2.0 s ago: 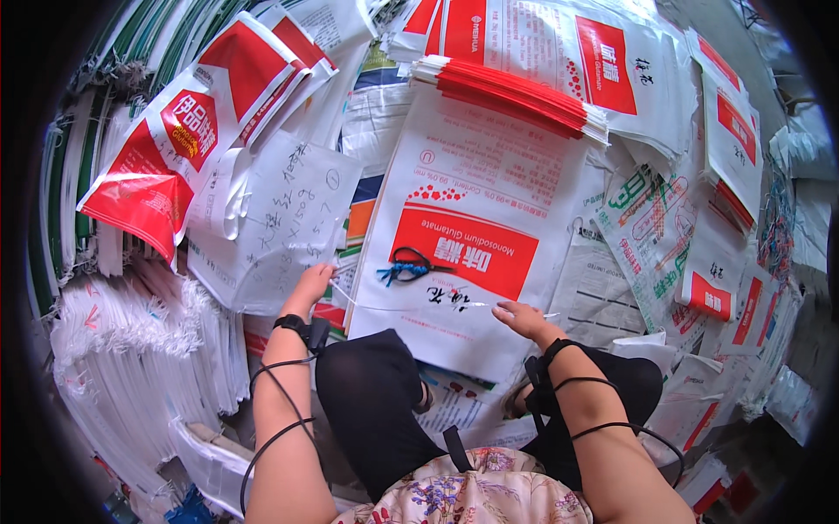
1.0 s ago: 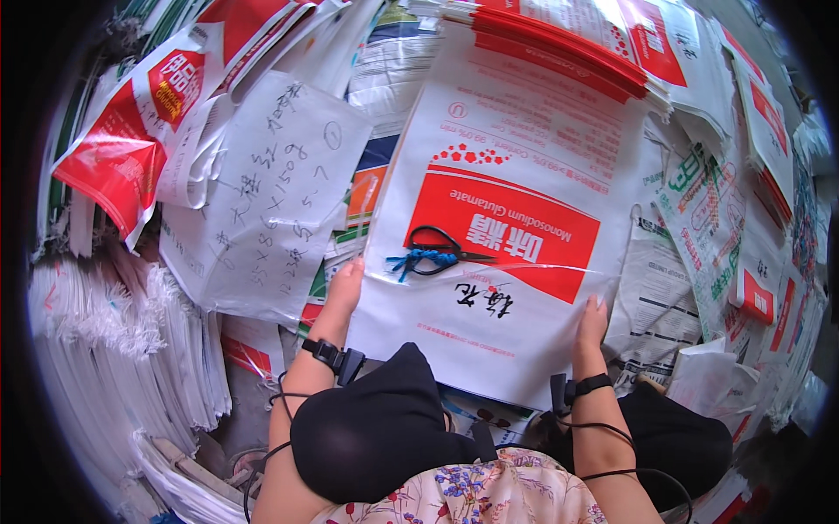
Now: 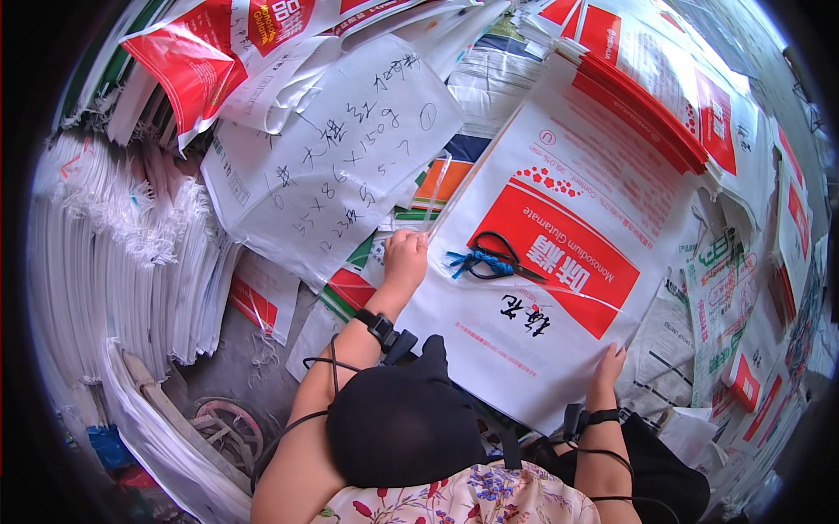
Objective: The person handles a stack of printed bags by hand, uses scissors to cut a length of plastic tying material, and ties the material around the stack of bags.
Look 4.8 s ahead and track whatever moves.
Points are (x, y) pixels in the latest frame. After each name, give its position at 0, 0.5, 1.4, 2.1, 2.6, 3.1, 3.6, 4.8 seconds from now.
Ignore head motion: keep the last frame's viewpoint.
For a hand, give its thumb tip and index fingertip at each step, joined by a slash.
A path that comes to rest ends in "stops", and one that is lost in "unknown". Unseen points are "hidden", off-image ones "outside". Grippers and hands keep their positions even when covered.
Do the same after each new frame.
stack of red and white printed bags: (566, 229) (563, 238) (571, 253) (573, 248) (560, 254) (560, 246) (554, 235) (558, 233)
white plastic tying string: (537, 286) (539, 282) (531, 194) (605, 356) (578, 319) (564, 329) (524, 279) (505, 276)
left hand: (423, 236)/(420, 230) (440, 259)/(430, 256) (500, 199)/(507, 204) (471, 190)/(482, 189) (473, 201)/(492, 213) (466, 209)/(484, 221) (419, 270)/(423, 262) (405, 249)/(406, 242)
right hand: (614, 342)/(621, 342) (609, 346)/(619, 347) (636, 382)/(627, 375) (589, 371)/(587, 368) (582, 370)/(589, 376) (574, 367)/(577, 366) (588, 376)/(587, 377) (615, 366)/(603, 369)

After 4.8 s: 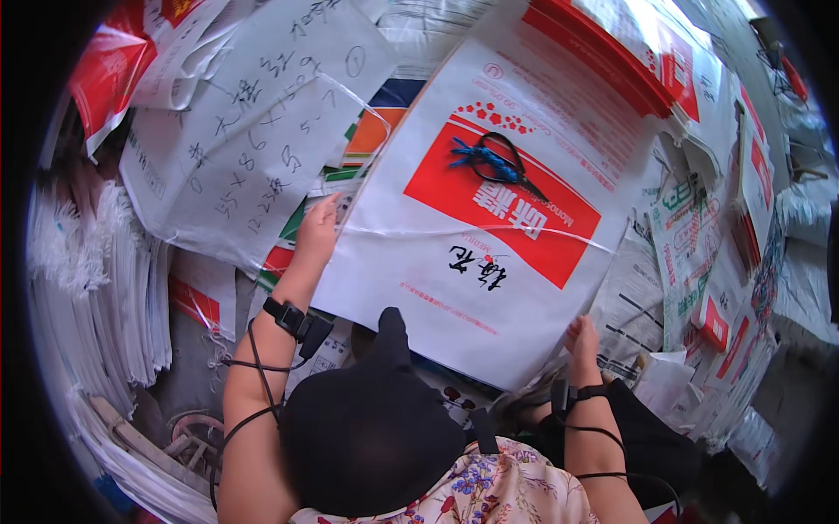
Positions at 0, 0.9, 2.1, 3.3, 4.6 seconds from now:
black scissors with blue cord: (501, 164) (598, 128) (614, 120) stops
white plastic tying string: (459, 229) (453, 214) (393, 215) (394, 281) (344, 303)
left hand: (345, 212)/(345, 203) (319, 154)/(341, 160) (270, 112)/(299, 113) (405, 253)/(432, 263) (345, 232)/(359, 241)
right hand: (584, 315)/(572, 318) (558, 161)/(581, 142) (451, 265)/(453, 272) (386, 281)/(390, 284) (355, 357)/(352, 368)

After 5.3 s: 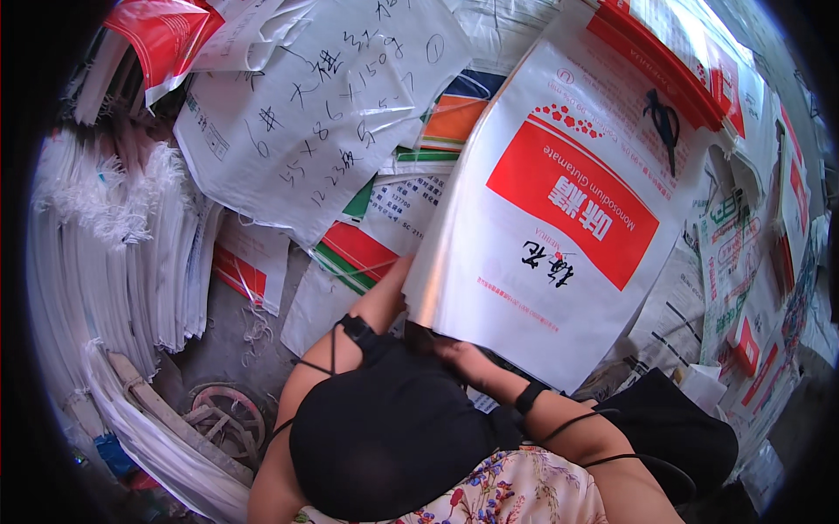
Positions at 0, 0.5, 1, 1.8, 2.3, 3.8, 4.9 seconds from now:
white plastic tying string: hidden hidden hidden (404, 176) (437, 132) (664, 268) (680, 160)
left hand: (423, 249)/(441, 252) (422, 283)/(429, 278) (443, 282)/(457, 268) (419, 199)/(427, 208) (430, 165)/(430, 177) (674, 84)/(662, 94) (710, 188)/(700, 187)
right hand: (433, 345)/(422, 347) (453, 360)/(445, 354) (544, 328)/(542, 320) (602, 340)/(591, 339) (637, 290)/(628, 290) (629, 264)/(625, 265) (641, 271)/(641, 267)

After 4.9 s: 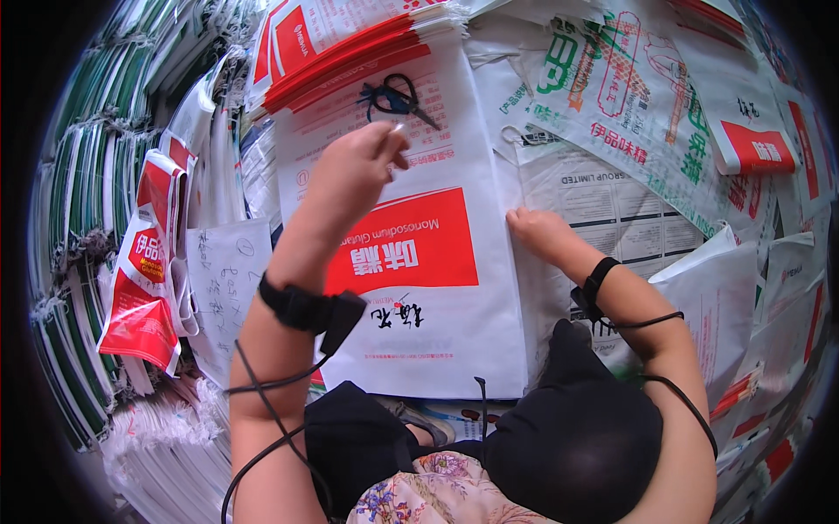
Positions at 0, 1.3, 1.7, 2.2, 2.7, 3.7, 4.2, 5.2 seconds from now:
white plastic tying string: (397, 130) (401, 212) (401, 211) (441, 188) (503, 224) (501, 228) (491, 230) (500, 237)
left hand: (398, 141)/(400, 150) (532, 206)/(534, 205) (536, 209)/(527, 211) (510, 194)/(510, 179) (453, 189)/(454, 181) (496, 229)/(500, 228) (490, 225)/(484, 231) (497, 243)/(500, 240)
right hand: (523, 226)/(520, 222) (517, 243)/(504, 227) (508, 241)/(497, 227) (517, 230)/(510, 222) (527, 228)/(534, 226) (510, 235)/(512, 228) (500, 232)/(502, 228) (504, 230)/(506, 231)

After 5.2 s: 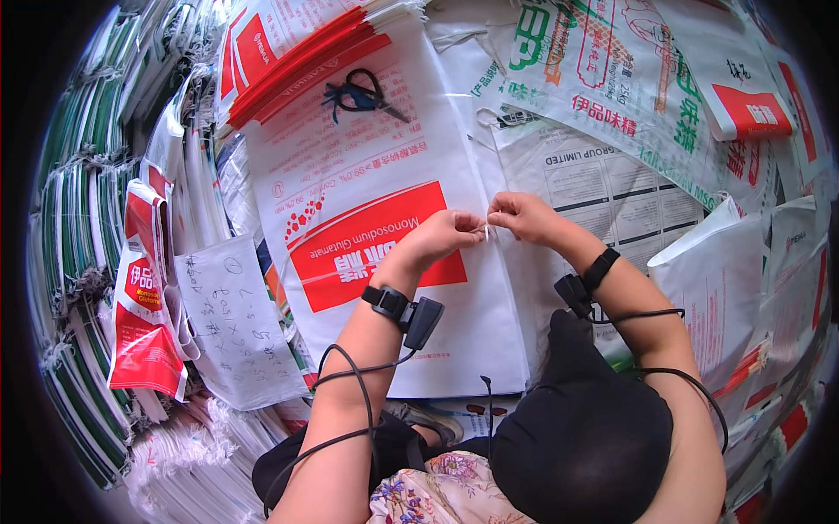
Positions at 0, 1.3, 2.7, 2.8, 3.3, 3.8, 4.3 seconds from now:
stack of red and white printed bags: (367, 220) (367, 220) (317, 228) (311, 222) (311, 210) stops
white plastic tying string: (488, 228) (503, 188) (423, 186) (427, 201) (433, 199) (430, 215) (411, 225)
left hand: (485, 235)/(488, 231) (491, 218)/(488, 225) (421, 193)/(426, 202) (421, 201)/(424, 209) (417, 210)/(420, 216) (399, 200)/(410, 211) (366, 206)/(374, 214)
right hand: (492, 220)/(494, 221) (525, 190)/(520, 174) (407, 302)/(437, 294) (410, 292)/(443, 300) (425, 184)/(425, 188) (465, 174)/(451, 188) (430, 176)/(431, 195)

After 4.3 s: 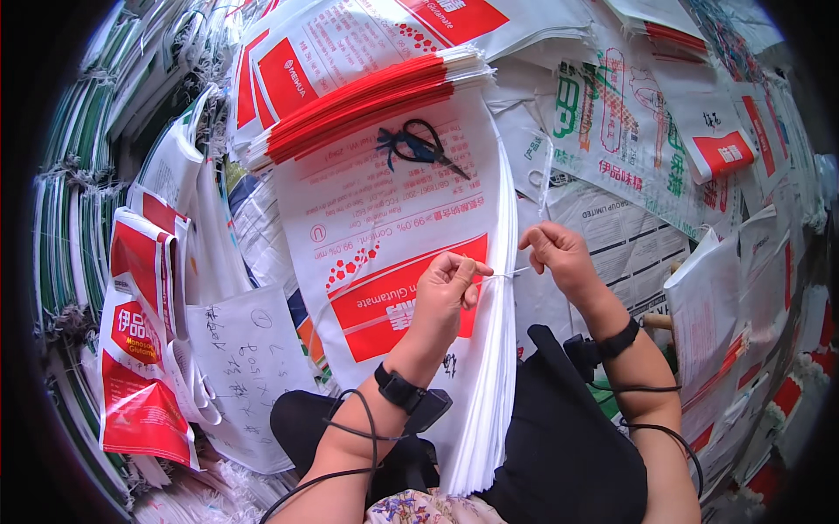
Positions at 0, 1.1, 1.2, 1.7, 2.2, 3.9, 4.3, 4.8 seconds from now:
white plastic tying string: (511, 274) (516, 271) (518, 271) (508, 259) (506, 262) (511, 270) (516, 256) (508, 256)
left hand: (467, 257)/(471, 264) (504, 260)/(505, 261) (505, 257)/(507, 260) (499, 241)/(503, 241) (503, 273)/(501, 267) (506, 261)/(511, 261) (506, 263)/(508, 257) (503, 259)/(507, 253)
right hand: (530, 232)/(524, 248) (530, 221)/(518, 234) (537, 224)/(523, 235) (502, 272)/(498, 268) (507, 259)/(510, 263) (518, 272)/(528, 271) (526, 252)/(522, 253) (518, 255)/(523, 242)

